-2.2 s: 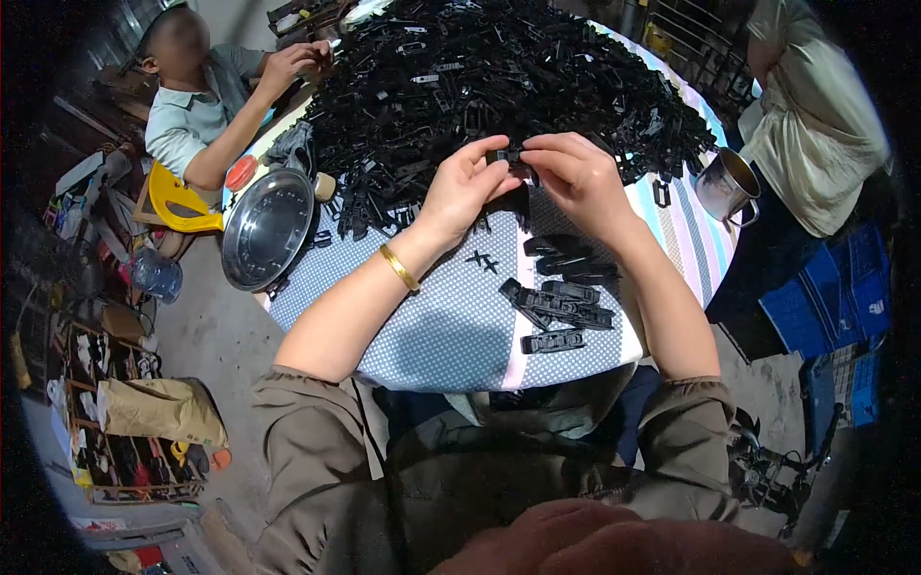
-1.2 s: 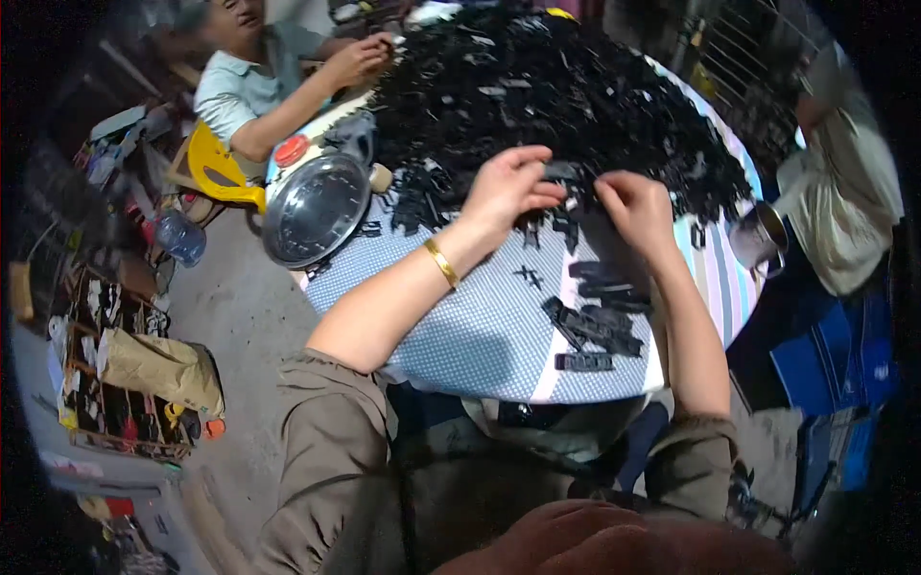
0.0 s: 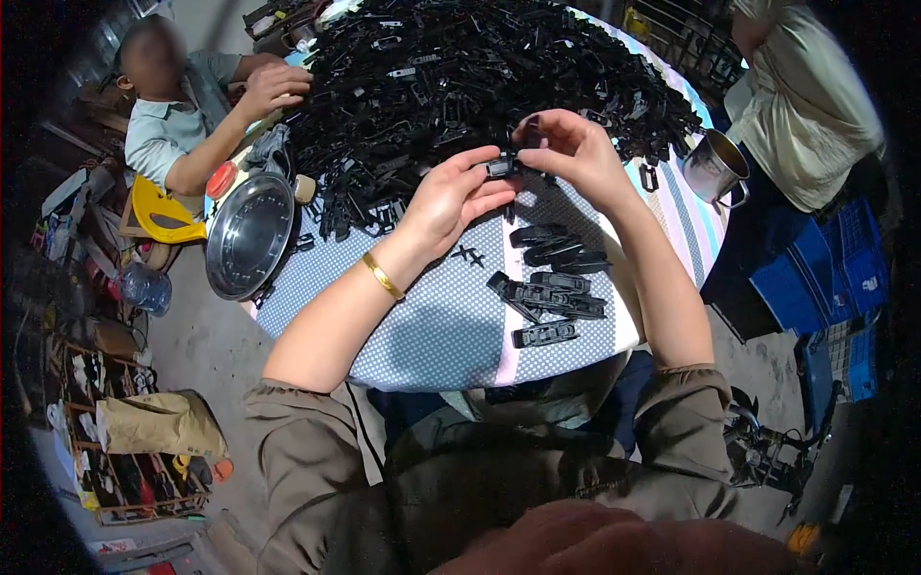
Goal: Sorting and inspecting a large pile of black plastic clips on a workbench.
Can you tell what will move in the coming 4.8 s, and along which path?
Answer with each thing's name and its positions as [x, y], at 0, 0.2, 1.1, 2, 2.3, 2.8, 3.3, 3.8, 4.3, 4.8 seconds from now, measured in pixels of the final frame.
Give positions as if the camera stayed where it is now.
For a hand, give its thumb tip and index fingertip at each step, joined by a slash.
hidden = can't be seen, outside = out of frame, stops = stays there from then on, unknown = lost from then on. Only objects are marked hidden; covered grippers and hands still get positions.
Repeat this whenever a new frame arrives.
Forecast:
black plastic clip: [501, 167] [515, 164] [496, 165] [492, 158] [499, 153] [522, 254] stops
black plastic clip: hidden hidden hidden hidden hidden hidden [516, 159] [538, 208] [537, 200] [504, 174]
black plastic clip frame: [532, 134] [535, 155] hidden hidden hidden hidden hidden hidden hidden hidden
left hand: [482, 163]/[498, 152] [486, 164]/[502, 152] [486, 164]/[489, 149] [489, 159]/[488, 135] [494, 160]/[498, 130] [506, 207]/[538, 183] [508, 171]/[513, 156] [527, 202]/[536, 194] [526, 197]/[539, 190] [485, 163]/[504, 161]
right hand: [527, 156]/[525, 123] [515, 176]/[512, 147] [502, 181]/[497, 150] [505, 165]/[494, 138] [517, 162]/[500, 149] [592, 132]/[586, 119] [553, 125]/[547, 103] [534, 96]/[530, 85] [551, 120]/[558, 119] [523, 162]/[512, 144]

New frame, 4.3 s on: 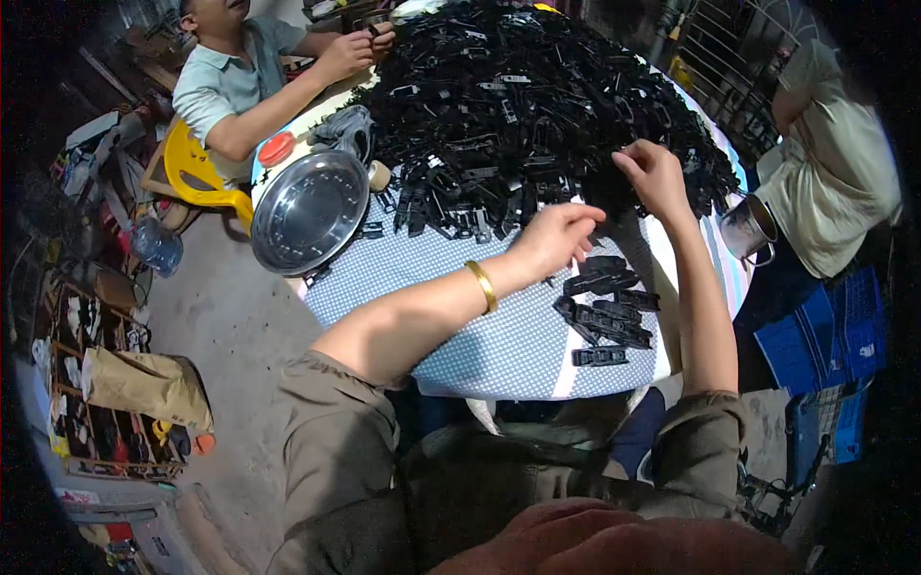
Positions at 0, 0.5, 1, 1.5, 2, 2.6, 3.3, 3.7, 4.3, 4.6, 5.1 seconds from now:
black plastic clip: [599, 230] [574, 201] [570, 197] [568, 200] [573, 204] [578, 209] [574, 196] [566, 192] [570, 185] [609, 273] [592, 291]
left hand: [591, 225]/[600, 221] [561, 188]/[574, 189] [556, 185]/[568, 186] [556, 188]/[568, 189] [561, 185]/[571, 180] [569, 194]/[576, 190] [560, 194]/[567, 184] [565, 194]/[563, 175] [571, 189]/[574, 168] [609, 279]/[627, 263] [591, 233]/[596, 219]
right hand: [619, 159]/[624, 159] [598, 193]/[592, 176] [593, 200]/[586, 181] [592, 206]/[584, 189] [585, 211]/[576, 191] [637, 185]/[642, 170] [601, 198]/[600, 184] [585, 204]/[587, 192] [591, 194]/[578, 184] [641, 159]/[643, 149] [610, 182]/[617, 175]

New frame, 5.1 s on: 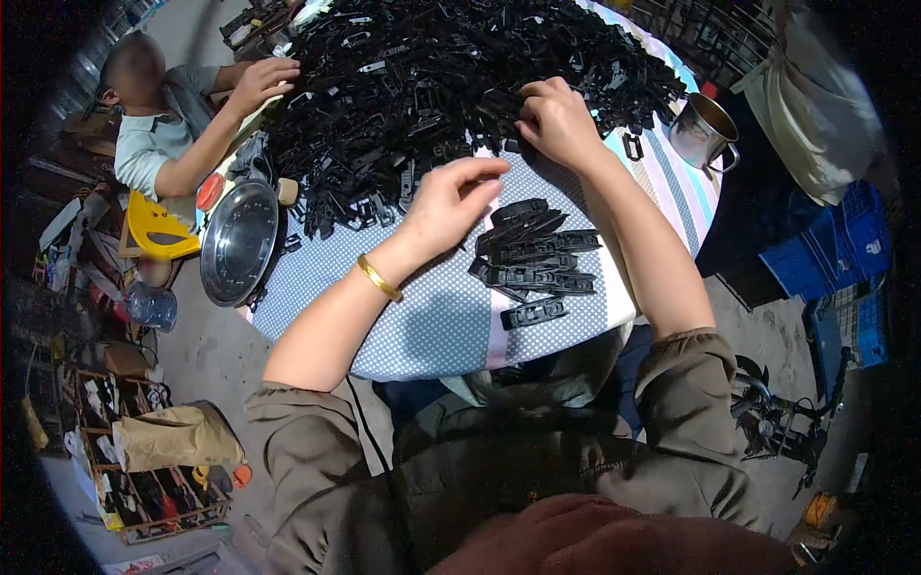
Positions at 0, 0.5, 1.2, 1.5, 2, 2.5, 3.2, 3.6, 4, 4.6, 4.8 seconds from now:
black plastic clip: hidden [478, 125] [507, 165] [512, 189] [520, 195] [522, 196] [525, 198] [517, 190] [504, 176] [478, 160] [475, 158]
left hand: [499, 186]/[505, 169] [477, 123]/[491, 121] [483, 174]/[496, 159] [506, 196]/[515, 179] [520, 203]/[527, 183] [522, 212]/[529, 192] [522, 202]/[528, 185] [516, 193]/[522, 177] [500, 177]/[506, 163] [474, 160]/[477, 148] [471, 157]/[475, 145]
right hand: [524, 124]/[530, 115] [493, 132]/[493, 125] [560, 125]/[563, 110] [559, 126]/[559, 116] [522, 33]/[518, 16] [453, 8]/outside [480, 27]/[475, 16] [490, 73]/[473, 54] [536, 105]/[522, 83] [570, 126]/[569, 121] [584, 141]/[581, 138]

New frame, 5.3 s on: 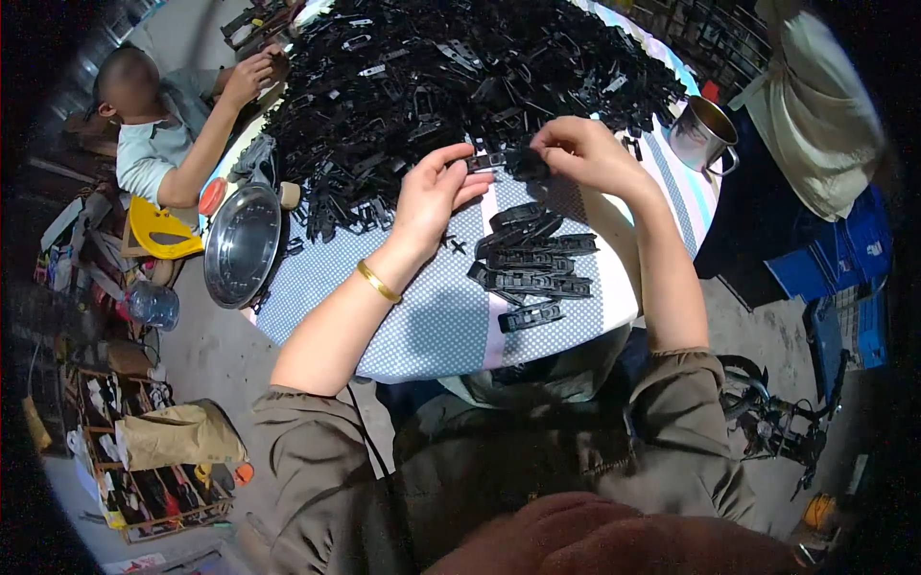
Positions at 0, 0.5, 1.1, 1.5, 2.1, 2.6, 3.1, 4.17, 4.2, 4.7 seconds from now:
black plastic clip: [485, 161] [474, 166] [465, 150] [467, 157] [440, 148] [468, 157] [470, 164] [468, 152] [469, 152] [552, 281]
left hand: [462, 161]/[471, 149] [480, 173]/[479, 150] [467, 160]/[466, 141] [471, 164]/[470, 139] [442, 143]/[445, 125] [456, 157]/[466, 140] [474, 169]/[481, 143] [466, 154]/[472, 119] [465, 154]/[472, 119] [498, 192]/[498, 174]
right hand: [548, 154]/[538, 146] [505, 154]/[499, 152] [501, 148]/[507, 148] [498, 154]/[508, 153] [541, 136]/[544, 130] [521, 153]/[518, 134] [503, 162]/[504, 145] [501, 154]/[489, 141] [501, 152]/[489, 140] [499, 165]/[489, 131]

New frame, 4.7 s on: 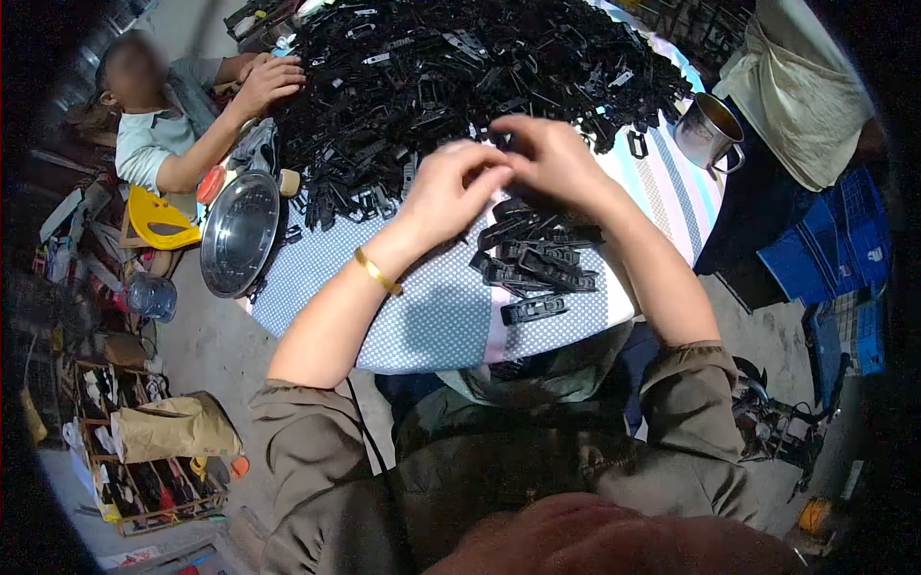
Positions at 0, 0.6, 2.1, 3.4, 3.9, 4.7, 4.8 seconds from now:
black plastic clip: hidden [472, 171] [487, 143] [488, 140] [485, 146] [489, 137] [488, 134]
left hand: [504, 181]/[505, 164] [460, 185]/[463, 174] [479, 163]/[487, 127] [463, 141]/[473, 129] [477, 149]/[480, 126] [481, 143]/[484, 111] [485, 145]/[491, 112]
right hand: [505, 155]/[496, 121] [532, 125]/[531, 124] [514, 138]/[528, 142] [527, 125]/[517, 109] [503, 146]/[500, 134] [515, 146]/[500, 129] [519, 138]/[505, 125]

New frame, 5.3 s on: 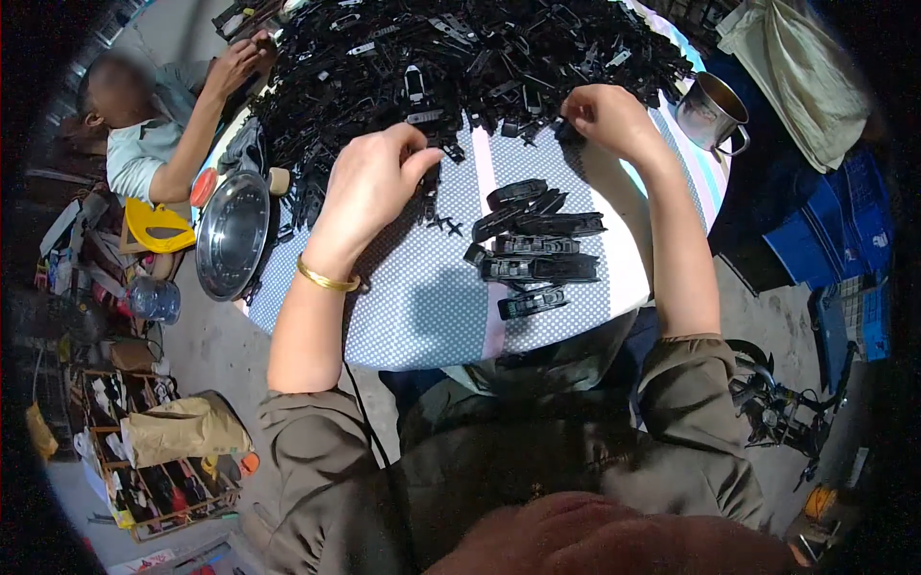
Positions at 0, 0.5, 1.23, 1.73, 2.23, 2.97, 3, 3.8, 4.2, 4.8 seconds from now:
black plastic clip: [446, 148] [454, 154] [475, 191] [481, 168] [486, 147] [466, 135] [466, 135] [477, 141] [481, 144] [490, 161]
left hand: [433, 157]/[421, 148] [456, 191]/[452, 178] [469, 211]/[471, 179] [476, 172]/[477, 156] [482, 159]/[486, 140] [467, 145]/[472, 122] [466, 144]/[471, 123] [457, 135]/[473, 119] [462, 139]/[470, 124] [478, 153]/[488, 138]
right hand: [574, 119]/[569, 109] [466, 159]/[462, 142] [477, 149]/[470, 133] [507, 137]/[515, 129] [522, 114]/[506, 86] [501, 140]/[488, 120] [502, 138]/[488, 119] [495, 153]/[473, 135] [569, 113]/[590, 106] [574, 145]/[576, 111]

